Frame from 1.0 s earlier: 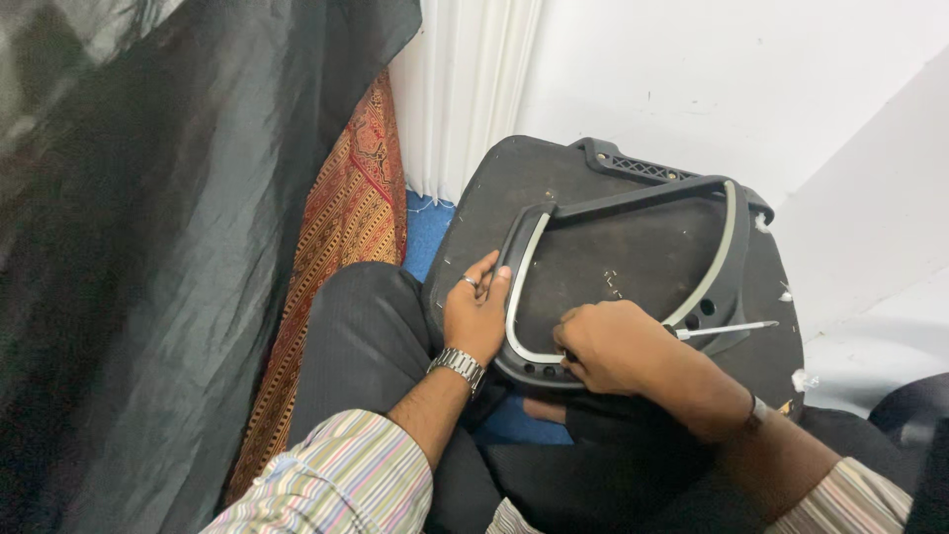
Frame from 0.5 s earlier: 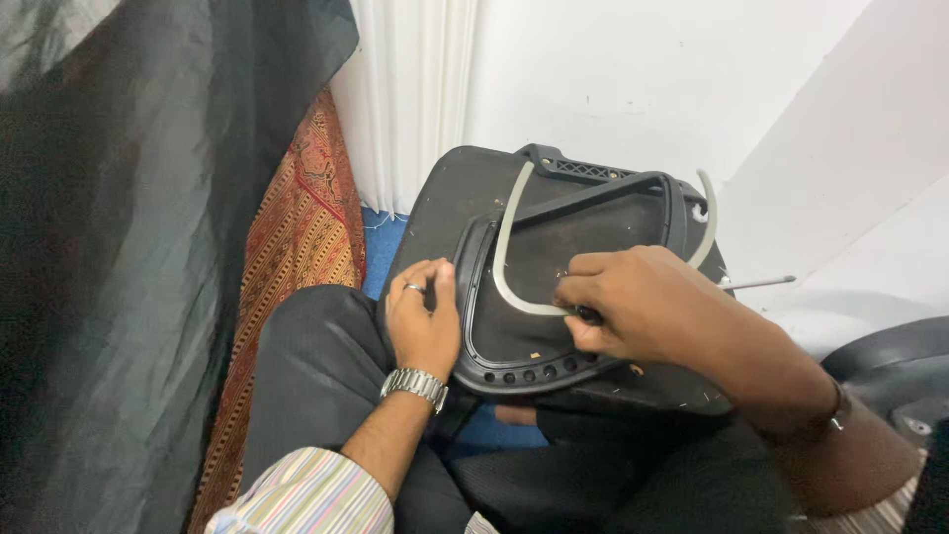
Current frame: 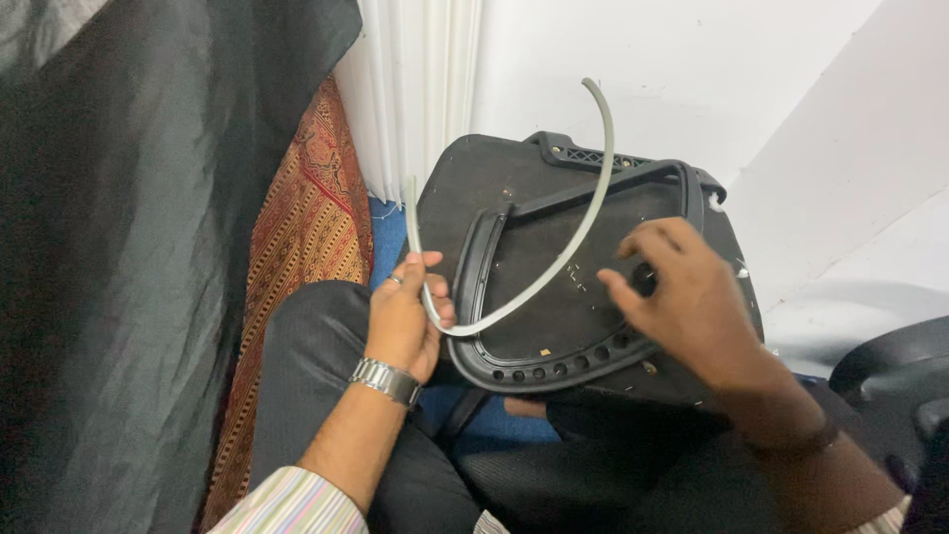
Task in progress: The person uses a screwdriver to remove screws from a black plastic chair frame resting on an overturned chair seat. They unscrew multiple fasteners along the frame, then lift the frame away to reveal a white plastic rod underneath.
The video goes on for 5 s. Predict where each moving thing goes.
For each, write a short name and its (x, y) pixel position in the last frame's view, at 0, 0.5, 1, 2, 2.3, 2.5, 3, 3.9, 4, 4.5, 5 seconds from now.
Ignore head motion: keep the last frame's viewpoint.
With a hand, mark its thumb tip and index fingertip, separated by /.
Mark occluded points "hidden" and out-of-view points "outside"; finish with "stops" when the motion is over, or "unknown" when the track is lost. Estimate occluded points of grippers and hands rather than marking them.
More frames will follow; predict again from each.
curved white-gray plastic trim strip: (519, 300) (596, 331) (602, 316) (551, 356) (559, 380) (554, 394) (565, 390) (575, 368) (575, 367) (581, 362) (583, 366)
black plastic chair armrest frame: (586, 363) (586, 363) (586, 363) (586, 363) (586, 363) (586, 363) (586, 363) (611, 347) (612, 344) (608, 342) (603, 355)
black-handled screwdriver: (645, 279) (705, 282) (698, 295) (634, 335) (652, 346) (679, 333) (706, 290) (725, 258) (732, 257) (747, 302) (749, 269)
left hand: (415, 257)/(439, 260) (480, 238)/(492, 290) (509, 220)/(514, 187) (426, 201)/(445, 203) (464, 235)/(473, 238) (462, 243)/(471, 247) (481, 239)/(477, 235) (504, 249)/(501, 235) (505, 246)/(500, 233) (504, 247)/(499, 240) (498, 250)/(466, 218)
right hand: (599, 293)/(617, 265) (638, 329)/(644, 264) (645, 320)/(656, 285) (592, 354)/(585, 328) (613, 364)/(606, 331) (632, 356)/(629, 309) (659, 295)/(679, 251) (689, 253)/(713, 217) (692, 249)/(720, 218) (685, 224)/(706, 199) (690, 198)/(715, 195)

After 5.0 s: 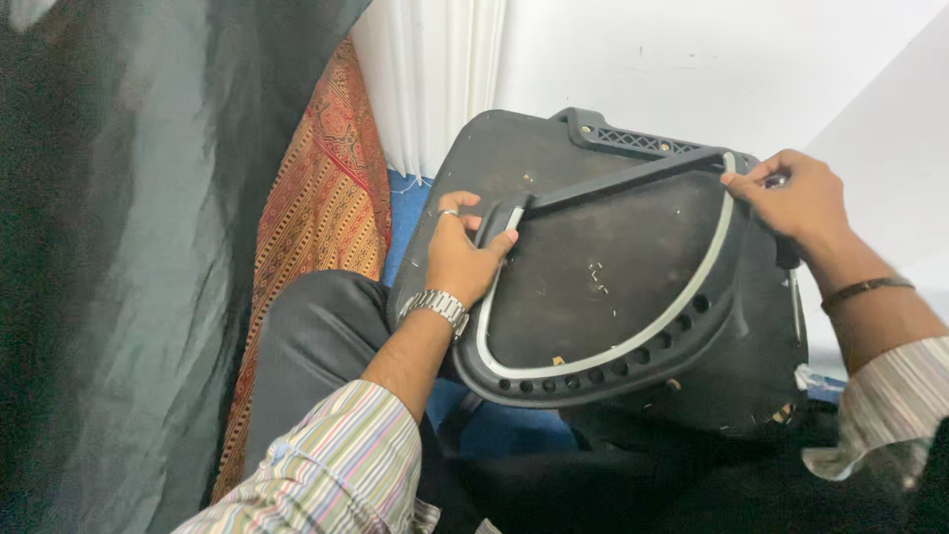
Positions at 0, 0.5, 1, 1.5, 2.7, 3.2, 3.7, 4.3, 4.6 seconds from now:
curved white-gray plastic trim strip: (598, 360) (617, 356) (618, 362) (617, 355) (597, 348) (580, 365) (596, 353) (647, 320) (674, 305)
black plastic chair armrest frame: (623, 368) (636, 369) (642, 372) (645, 363) (617, 364) (606, 384) (608, 371) (659, 347) (676, 345)
black-handled screwdriver: (789, 263) (799, 273) (804, 270) (793, 260) (716, 215) (785, 333) (845, 329) (772, 253) (802, 360)
left hand: (510, 235)/(477, 199) (533, 203)/(508, 199) (534, 207)/(487, 229) (521, 236)/(514, 252) (497, 312)/(472, 242) (569, 381)/(570, 350) (580, 365)/(562, 361) (660, 322)/(653, 314) (673, 312)/(663, 323)
right hand: (728, 180)/(756, 177) (721, 186)/(729, 209) (740, 173)/(740, 195) (739, 170)/(745, 198) (668, 237)/(682, 203) (592, 358)/(597, 354) (621, 347)/(616, 337) (711, 276)/(739, 224) (697, 263)/(738, 247)

